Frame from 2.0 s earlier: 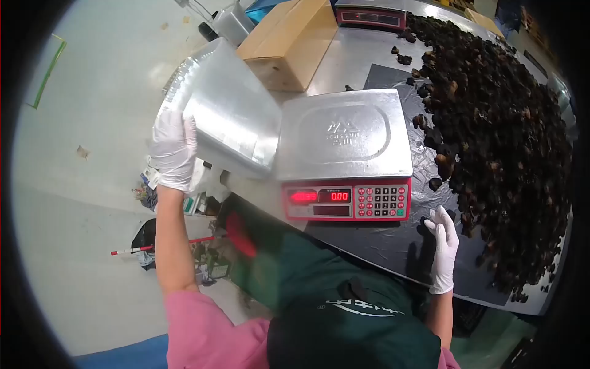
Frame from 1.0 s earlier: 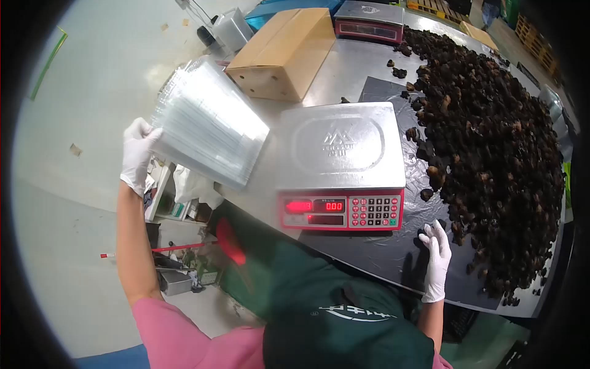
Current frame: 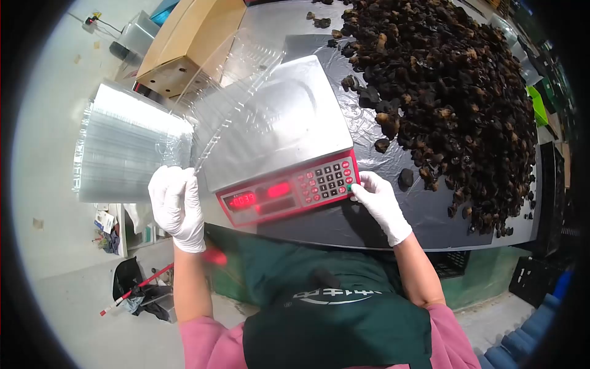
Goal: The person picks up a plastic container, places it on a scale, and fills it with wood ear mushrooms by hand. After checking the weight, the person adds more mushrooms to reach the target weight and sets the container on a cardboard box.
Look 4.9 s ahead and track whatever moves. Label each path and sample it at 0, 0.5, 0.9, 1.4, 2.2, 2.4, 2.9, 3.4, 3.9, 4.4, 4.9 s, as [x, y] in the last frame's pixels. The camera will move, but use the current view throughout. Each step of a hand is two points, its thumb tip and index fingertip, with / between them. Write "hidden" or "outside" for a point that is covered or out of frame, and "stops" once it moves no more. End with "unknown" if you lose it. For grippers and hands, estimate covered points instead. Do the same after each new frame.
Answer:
clear plastic container: [226, 103] [227, 101] [259, 131] [277, 121] stops
left hand: [190, 176]/[187, 173] [194, 169]/[192, 166] [234, 187]/[230, 170] [393, 228]/[404, 212] [395, 219]/[394, 170] [395, 220]/[390, 170] [397, 221]/[394, 169] [397, 220]/[392, 169] [398, 217]/[385, 165] [398, 173]/[382, 142] [386, 163]/[378, 141]
right hand: [351, 186]/[350, 178] [348, 178]/[351, 181] [381, 200]/[378, 190] [442, 227]/[446, 212] [405, 184]/[412, 159] [395, 211]/[394, 188] [437, 211]/[458, 192] [416, 172]/[427, 152] [441, 217]/[453, 195] [437, 162]/[438, 143] [470, 196]/[459, 180]

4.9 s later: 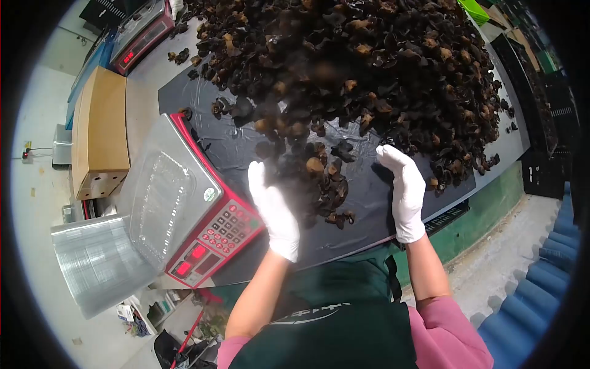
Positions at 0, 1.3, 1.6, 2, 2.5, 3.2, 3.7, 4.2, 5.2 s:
handful of wood ear mushrooms: [315, 186] [325, 196] [330, 190] [330, 190] [330, 190] [330, 190] [330, 190] [318, 203] [136, 228]
left hand: [271, 185]/[259, 161] [318, 218]/[298, 173] [318, 224]/[294, 185] [327, 217]/[300, 184] [330, 216]/[295, 178] [318, 222]/[300, 179] [333, 231]/[298, 182] [335, 227]/[297, 174] [155, 228]/[100, 202]
right hand: [407, 166]/[386, 149] [331, 217]/[323, 166] [424, 244]/[434, 229] [393, 209]/[392, 209] [372, 211]/[373, 211] [448, 234]/[442, 225] [364, 214]/[380, 171] [314, 202]/[303, 178] [113, 212]/[111, 204]

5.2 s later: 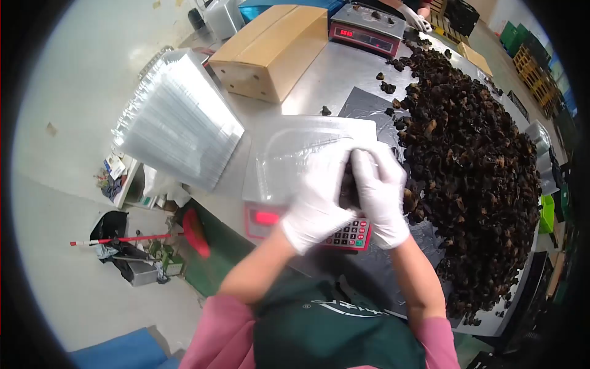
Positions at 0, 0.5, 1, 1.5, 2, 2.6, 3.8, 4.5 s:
clear plastic container: [309, 163] [309, 163] [309, 163] [310, 163] [314, 146] [317, 165] stops
handful of wood ear mushrooms: [348, 183] [313, 172] [316, 162] [315, 165] [315, 146] [314, 170] stops
left hand: [363, 199]/[360, 143] [324, 183]/[311, 138] [304, 187]/[286, 127] [261, 181]/[260, 182] [252, 152]/[252, 153] [245, 167]/[238, 152] [293, 170]/[290, 156] [316, 195]/[317, 160]
right hand: [352, 157]/[350, 148] [313, 154]/[311, 144] [356, 141]/[352, 129] [366, 162]/[367, 161] [376, 154]/[376, 150] [398, 176]/[398, 172] [348, 174]/[338, 156] [403, 209]/[414, 192]

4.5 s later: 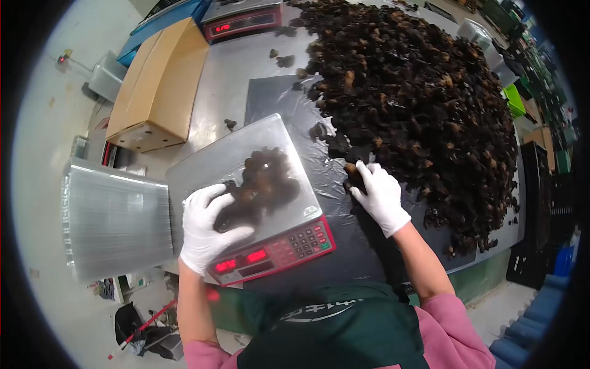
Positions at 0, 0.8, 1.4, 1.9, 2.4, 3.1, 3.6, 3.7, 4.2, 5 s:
clear plastic container: [251, 189] [251, 189] [251, 189] [251, 189] [251, 189] [251, 189] [251, 189] [251, 189] [251, 189] [239, 195]
handful of wood ear mushrooms: [258, 189] [258, 189] [258, 189] [258, 189] [258, 189] [258, 189] [258, 189] [258, 189] [258, 189] [241, 194]
small clump of wood ear mushrooms: [356, 173] [241, 173] hidden hidden hidden hidden hidden hidden hidden hidden
left hand: [249, 230]/[229, 198] [191, 223]/[175, 206] [162, 235]/[155, 223] [207, 179]/[203, 164] [214, 196]/[212, 177] [221, 182]/[220, 181] [162, 232]/[164, 225] [173, 236]/[177, 231] [170, 240]/[173, 234] [200, 234]/[198, 231]
right hand: [356, 186]/[359, 164] [234, 198]/[220, 190] [336, 160]/[325, 149] [286, 149]/[273, 134] [321, 153]/[311, 142] [337, 173]/[324, 162] [333, 179]/[326, 164] [325, 183]/[318, 168] [372, 202]/[370, 193] [296, 189]/[307, 193]

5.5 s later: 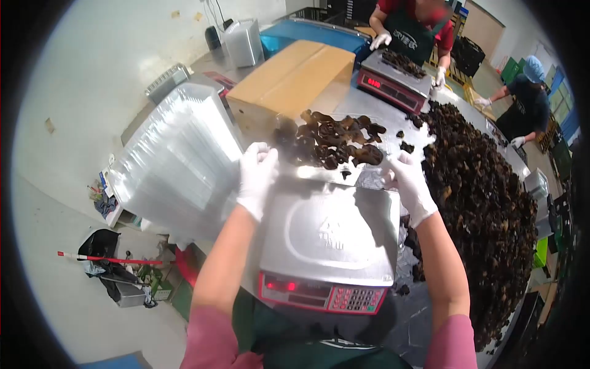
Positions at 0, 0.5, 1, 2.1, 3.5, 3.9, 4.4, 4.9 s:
clear plastic container: [330, 146] [309, 72] stops
clear plastic container: hidden hidden hidden [332, 236] [356, 248] stops
handful of wood ear mushrooms: [330, 141] [308, 71] stops
handful of wood ear mushrooms: hidden hidden hidden hidden [426, 302] [420, 302] [416, 313] [412, 328]
left hand: [274, 149]/[272, 149] [287, 139]/[281, 122] [143, 200]/[142, 184] [290, 277]/[302, 264] [412, 288]/[415, 263] [404, 298]/[408, 279] [387, 324]/[403, 316] [386, 332]/[401, 324]
right hand: [387, 159]/[388, 165] [344, 88]/[342, 89] [443, 179]/[435, 171] [406, 312]/[411, 301] [468, 295]/[475, 285] [427, 304]/[432, 301] [440, 300]/[445, 289] [440, 336]/[444, 330]

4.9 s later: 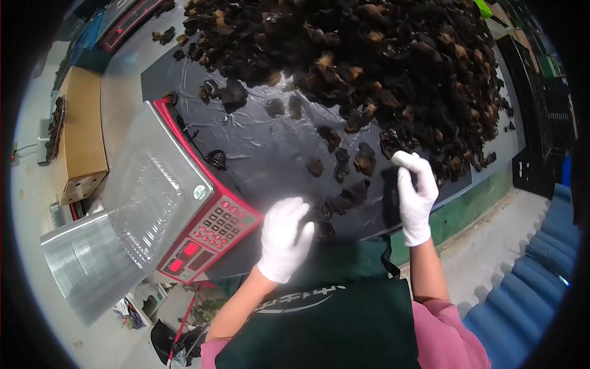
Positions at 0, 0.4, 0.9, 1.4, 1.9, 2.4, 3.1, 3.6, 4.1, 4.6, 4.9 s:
handful of wood ear mushrooms: [339, 192] [339, 192] [343, 190] [344, 197] [348, 211] [334, 196] [343, 193] [343, 193] [343, 193] [343, 193] [355, 207]
left hand: [306, 224]/[307, 206] [300, 209]/[306, 190] [317, 178]/[320, 155] [325, 188]/[332, 179] [323, 204]/[345, 185] [318, 178]/[319, 160] [324, 181]/[329, 167] [322, 185]/[329, 172] [317, 174]/[318, 155] [329, 152]/[328, 126] [343, 185]/[353, 173]
right hand: [399, 171]/[396, 161] [401, 177]/[398, 166] [381, 193]/[382, 193] [372, 198]/[366, 185] [428, 203]/[436, 186] [355, 188]/[352, 164] [408, 163]/[397, 150] [354, 137]/[351, 123] [391, 188]/[389, 178] [441, 224]/[443, 217] [435, 180]/[448, 162]

